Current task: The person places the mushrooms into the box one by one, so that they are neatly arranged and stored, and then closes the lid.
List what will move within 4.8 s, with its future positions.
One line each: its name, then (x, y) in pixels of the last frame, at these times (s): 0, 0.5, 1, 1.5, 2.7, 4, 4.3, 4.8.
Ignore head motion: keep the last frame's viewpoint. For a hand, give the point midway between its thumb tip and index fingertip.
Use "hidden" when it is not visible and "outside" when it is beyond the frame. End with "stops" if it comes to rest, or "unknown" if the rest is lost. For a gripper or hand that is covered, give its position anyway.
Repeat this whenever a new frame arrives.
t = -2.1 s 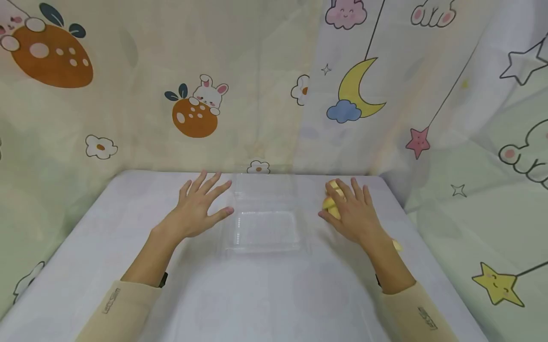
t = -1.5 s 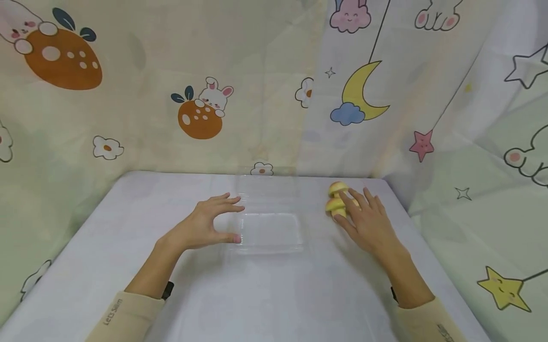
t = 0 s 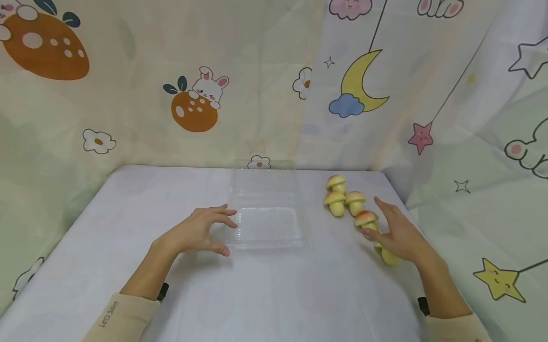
yellow toy mushroom with red-topped cap: (366, 222) (366, 222) (366, 222) (367, 223) (366, 223) (355, 205) (350, 201) (346, 198)
left hand: (234, 242) (232, 243) (232, 242) (232, 240) (233, 229) stops
right hand: (374, 215) (376, 215) (374, 217) (372, 219) (370, 218) (358, 202) (353, 198) (348, 196)

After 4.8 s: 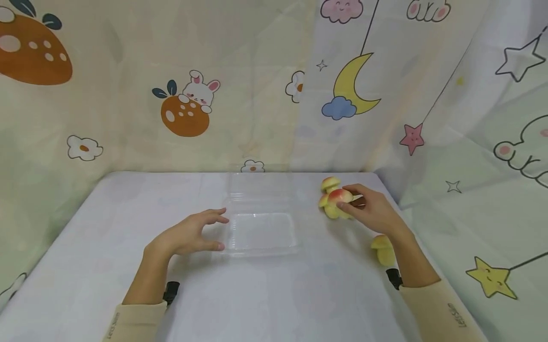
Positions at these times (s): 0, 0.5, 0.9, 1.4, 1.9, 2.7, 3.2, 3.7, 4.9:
yellow toy mushroom with red-topped cap: (341, 201) (331, 202) (327, 199) (318, 195) (310, 192) (297, 190) (291, 191) (282, 195) (266, 202)
right hand: (343, 199) (335, 199) (331, 195) (322, 192) (314, 189) (301, 187) (295, 189) (285, 193) (268, 199)

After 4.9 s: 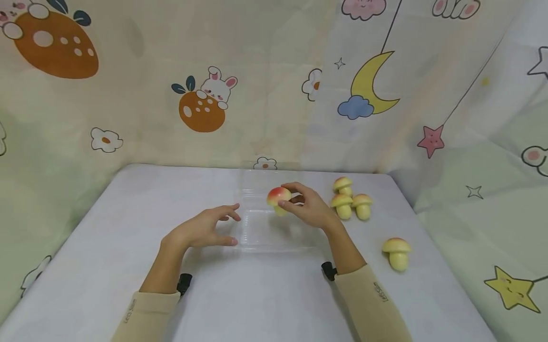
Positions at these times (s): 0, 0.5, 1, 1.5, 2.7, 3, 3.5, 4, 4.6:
yellow toy mushroom with red-topped cap: (279, 199) (272, 201) (265, 203) (260, 205) (257, 211) stops
right hand: (281, 197) (274, 199) (266, 200) (260, 203) (256, 207) (256, 209) (257, 210) stops

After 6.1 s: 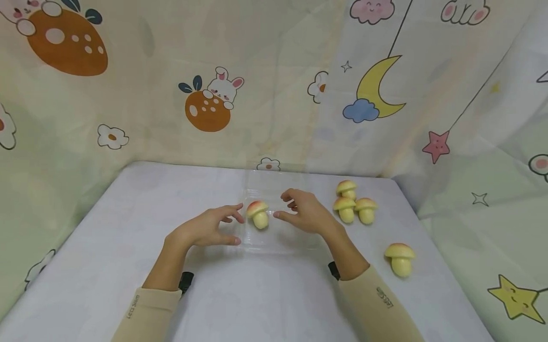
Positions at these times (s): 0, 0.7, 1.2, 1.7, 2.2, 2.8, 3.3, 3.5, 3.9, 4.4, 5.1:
right hand: (280, 209) (294, 208) (303, 210) (314, 212) (326, 214) (332, 219) (341, 218) (346, 220) (358, 222) (369, 223) (375, 230)

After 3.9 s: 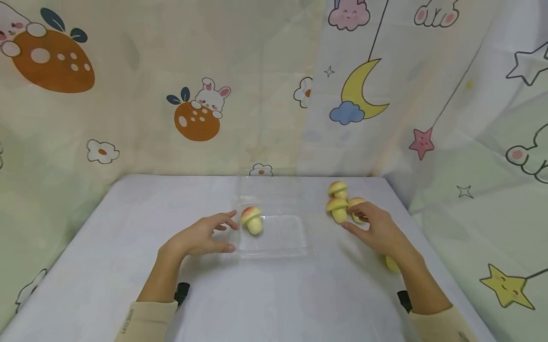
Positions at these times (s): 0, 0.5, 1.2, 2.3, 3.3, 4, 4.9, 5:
yellow toy mushroom with wide blushed cap: (391, 263) (391, 263) (391, 263) (391, 263) (385, 255) (382, 252) (377, 242) (375, 241)
right hand: (349, 221) (359, 221) (366, 228) (377, 238) (388, 248) (385, 247) (383, 238) (382, 238)

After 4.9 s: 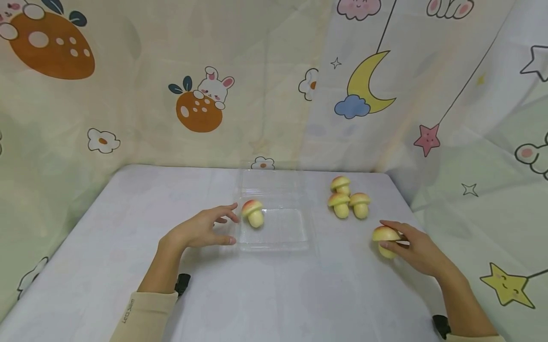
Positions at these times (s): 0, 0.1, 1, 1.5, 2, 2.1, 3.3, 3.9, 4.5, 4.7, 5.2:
yellow toy mushroom with wide blushed cap: (386, 240) (385, 240) (372, 230) (358, 224) (346, 219) (345, 218) (314, 206) (303, 204) (292, 203) (289, 204) (281, 205)
right hand: (386, 235) (385, 234) (372, 226) (359, 221) (347, 216) (345, 216) (314, 203) (302, 202) (291, 201) (286, 200) (278, 202)

